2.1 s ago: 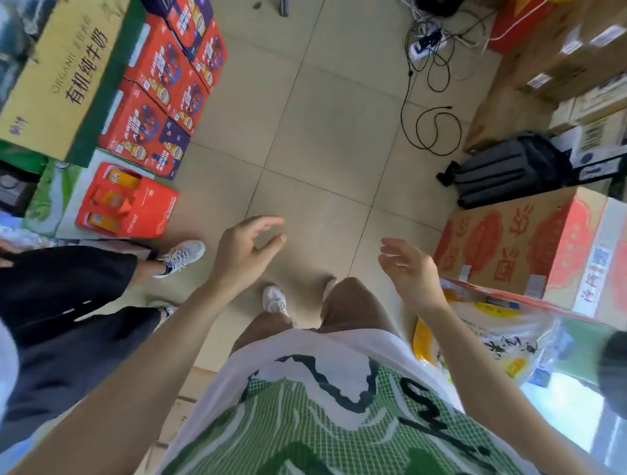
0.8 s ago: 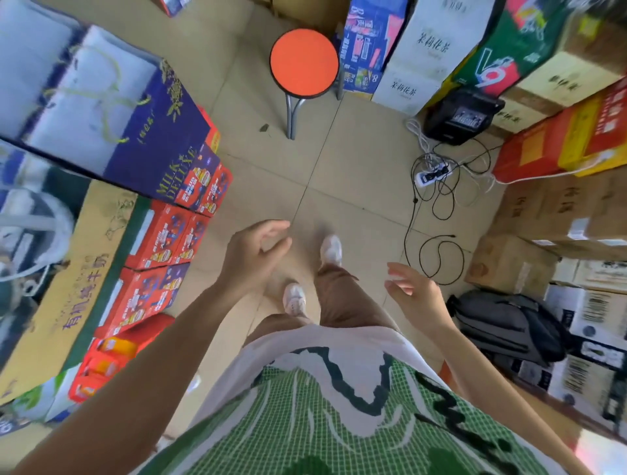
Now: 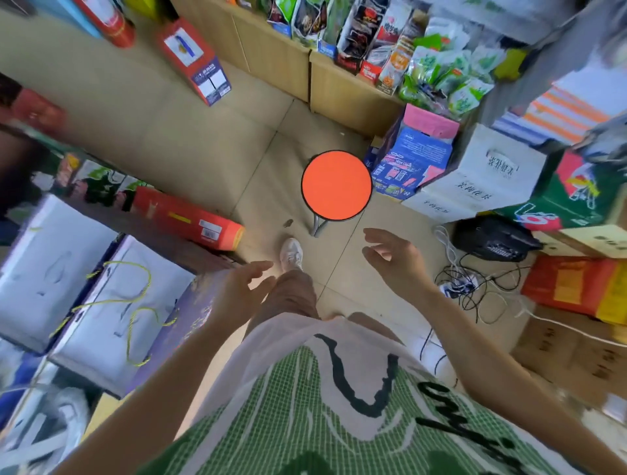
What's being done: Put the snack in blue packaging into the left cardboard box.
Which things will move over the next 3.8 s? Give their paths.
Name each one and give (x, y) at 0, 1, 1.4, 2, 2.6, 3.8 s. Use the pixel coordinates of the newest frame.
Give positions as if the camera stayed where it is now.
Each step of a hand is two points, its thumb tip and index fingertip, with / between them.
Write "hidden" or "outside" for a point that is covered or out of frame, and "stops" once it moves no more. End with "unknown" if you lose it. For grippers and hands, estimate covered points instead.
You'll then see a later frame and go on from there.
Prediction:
black lotus root snack packet: hidden (307, 17) (307, 17) (307, 17) (308, 18) outside
left hand: (275, 279)/(274, 267) (284, 30)/(285, 32) outside outside (279, 1)/outside (278, 34)/(281, 17)
right hand: (367, 250)/(365, 236) (354, 6)/(353, 2) outside (309, 2)/outside (312, 19)/(318, 4) (312, 19)/(311, 0)

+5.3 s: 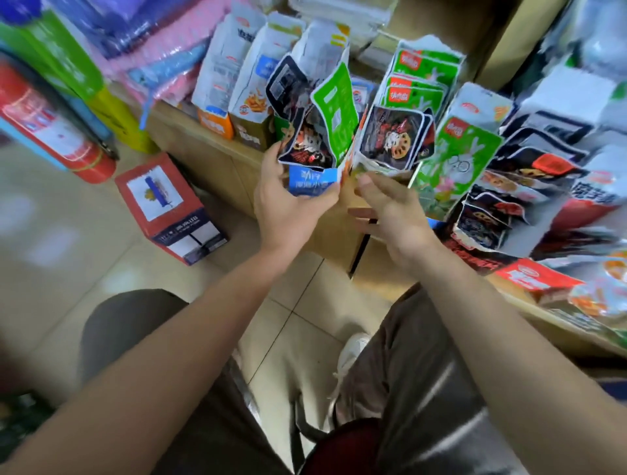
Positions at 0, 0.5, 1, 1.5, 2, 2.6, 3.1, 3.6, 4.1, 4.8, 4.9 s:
blue snack display box: (323, 147) (331, 166) (416, 239) outside outside outside outside outside (611, 363) (538, 265) (535, 255)
red snack display box: (558, 240) (558, 240) (558, 240) (558, 240) (558, 240) (553, 263) (549, 267) (571, 272) (530, 280) (458, 227) (436, 220)
green rabbit snack packet: (336, 110) (342, 130) (478, 216) outside outside outside outside outside outside (613, 276) (610, 264)
black lotus root snack packet: (306, 142) (320, 158) (419, 247) outside outside outside outside outside (612, 395) (526, 282) (523, 271)
left hand: (337, 186)/(289, 146) (314, 210)/(306, 167) (355, 255)/(384, 229) (529, 300)/(539, 286) (522, 282)/(567, 260) (517, 316)/(525, 308) (572, 331)/(509, 272) (585, 339)/(518, 281) (518, 336)/(463, 270) (444, 289)/(380, 230) (425, 283)/(360, 226)
right hand: (357, 180)/(355, 179) (343, 187)/(348, 180) (465, 292)/(464, 280) outside outside outside outside outside outside (564, 340)/(564, 317) (561, 325)/(562, 306)

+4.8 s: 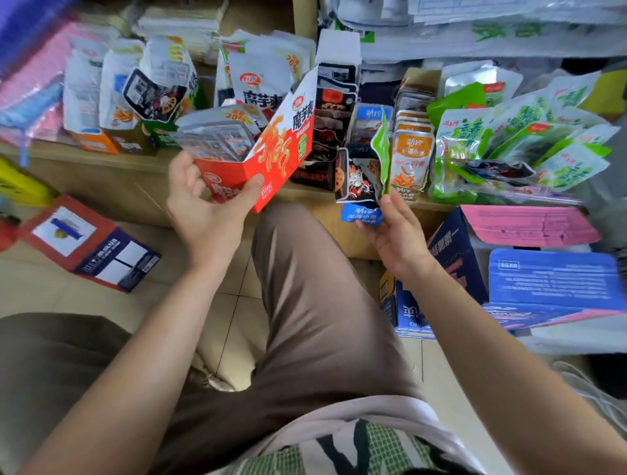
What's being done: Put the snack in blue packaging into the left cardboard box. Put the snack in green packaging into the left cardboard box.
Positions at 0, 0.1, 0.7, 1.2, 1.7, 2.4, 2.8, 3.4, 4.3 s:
blue snack display box: (364, 166) (363, 162) (365, 161) (369, 137) stops
red snack display box: (257, 137) (246, 139) (197, 152) (134, 156) (155, 143) (182, 130) (177, 127) (191, 108) (191, 108)
green snack display box: (240, 91) (240, 91) (240, 91) (240, 91) (240, 91) (240, 91) (240, 91) (240, 91) (231, 117)
black lotus root snack packet: (357, 178) (355, 173) (357, 173) (353, 153) stops
black lotus root snack packet: (237, 110) (237, 110) (237, 110) (237, 110) (237, 110) (237, 110) (237, 110) (237, 110) (229, 137)
left hand: (257, 176)/(204, 152) (248, 178)/(196, 158) (200, 186)/(150, 175) (145, 183)/(93, 174) (165, 173)/(121, 164) (197, 162)/(160, 151) (202, 181)/(167, 155) (210, 170)/(192, 140) (253, 169)/(189, 143)
right hand: (380, 202)/(384, 191) (377, 194)/(384, 186) (365, 202)/(378, 200) (309, 191)/(317, 177) (231, 168)/(220, 130) (243, 172)/(230, 136) (239, 175)/(225, 135) (242, 161)/(225, 130) (286, 171)/(281, 153)

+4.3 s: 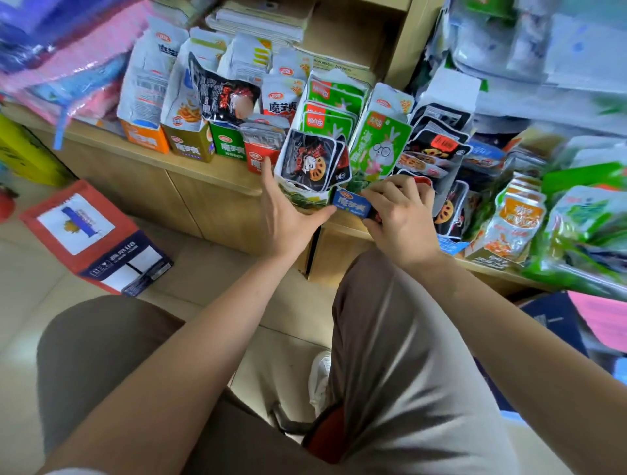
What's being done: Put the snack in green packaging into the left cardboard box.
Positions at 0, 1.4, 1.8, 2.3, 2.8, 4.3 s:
green snack display box: (318, 142) (262, 131) (273, 130) (331, 148) (383, 168) (375, 146)
blue display box with green packet: (374, 152) (335, 139) (343, 131) stops
black lotus root snack packet: (308, 162) (229, 141) (235, 136) (297, 161) (353, 184) (354, 181)
black lotus root snack packet: (341, 166) (269, 135) (268, 136) (335, 158) (391, 180) (387, 189)
left hand: (335, 205)/(266, 162) (253, 196)/(181, 156) (261, 196)/(196, 158) (315, 220)/(259, 180) (377, 235)/(311, 197) (349, 216)/(316, 187)
right hand: (371, 214)/(370, 193) (331, 198)/(307, 184) (378, 200)/(375, 194) (403, 220)/(408, 197) (428, 220)/(433, 215) (411, 215)/(417, 205)

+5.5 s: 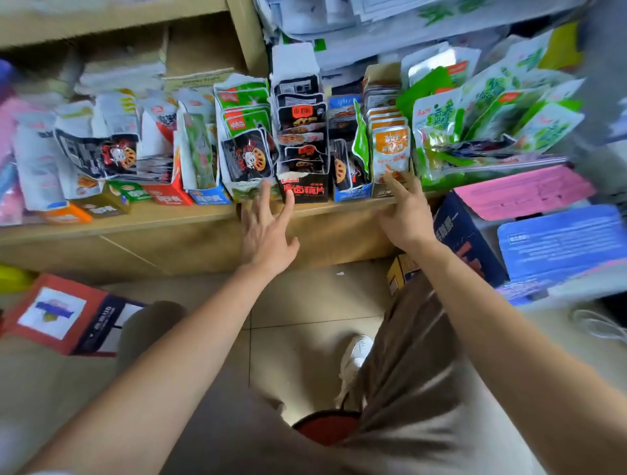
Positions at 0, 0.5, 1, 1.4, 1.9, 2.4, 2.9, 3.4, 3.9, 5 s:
green rabbit snack packet: (361, 139) (355, 135) (371, 137) (370, 131) (369, 127) (367, 122) (366, 117) (367, 109) (370, 117) (333, 89)
black lotus root snack packet: (346, 166) (346, 166) (346, 166) (340, 165) (321, 139) (286, 129) (292, 131) (307, 156) hidden (297, 165)
left hand: (296, 238)/(288, 190) (312, 194)/(308, 157) (336, 181)/(335, 131) (340, 185)/(341, 140) (303, 166)/(298, 108) (275, 131)/(265, 108) (281, 135)/(287, 98) (311, 151)/(310, 130) (332, 144)/(333, 116) (305, 120)/(300, 114)
right hand: (376, 211)/(385, 176) (333, 191)/(358, 139) (383, 153)/(384, 167) (379, 146)/(386, 152) (344, 152)/(353, 128) (296, 155)/(307, 105) (359, 149)/(361, 114) (359, 138)/(363, 91) (375, 126)/(391, 92) (361, 106)/(370, 93)

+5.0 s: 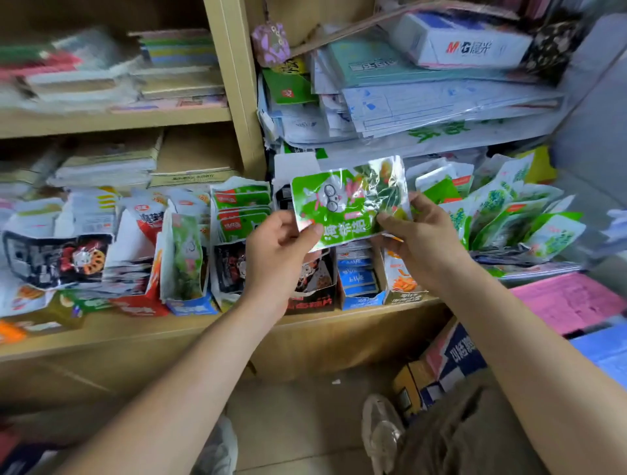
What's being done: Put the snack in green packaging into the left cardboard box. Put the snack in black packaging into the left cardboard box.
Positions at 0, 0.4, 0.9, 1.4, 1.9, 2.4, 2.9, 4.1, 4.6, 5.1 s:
green rabbit snack packet: (351, 201) (287, 233) (294, 185) (292, 171) (296, 168) (248, 227) (246, 285) stops
black lotus root snack packet: (231, 266) (231, 266) (246, 266) (242, 267) (229, 274) (224, 277) (199, 232) (315, 211) (367, 196) (381, 195)
black lotus root snack packet: hidden hidden hidden hidden hidden hidden hidden (291, 255) (307, 253) (318, 254)
left hand: (317, 229)/(312, 224) (259, 219)/(262, 212) (252, 266)/(245, 222) (249, 271)/(248, 225) (235, 272)/(241, 253) (199, 274)/(204, 268) (168, 225)/(169, 230) (293, 245)/(272, 214) (295, 247)/(281, 210) (331, 270)/(320, 219)
right hand: (378, 216)/(387, 204) (304, 226)/(309, 196) (306, 189)/(311, 185) (305, 177)/(311, 178) (310, 176)/(314, 173) (256, 218)/(265, 186) (247, 223)/(246, 206) (330, 229)/(343, 224) (378, 205)/(383, 200) (394, 193)/(397, 191)

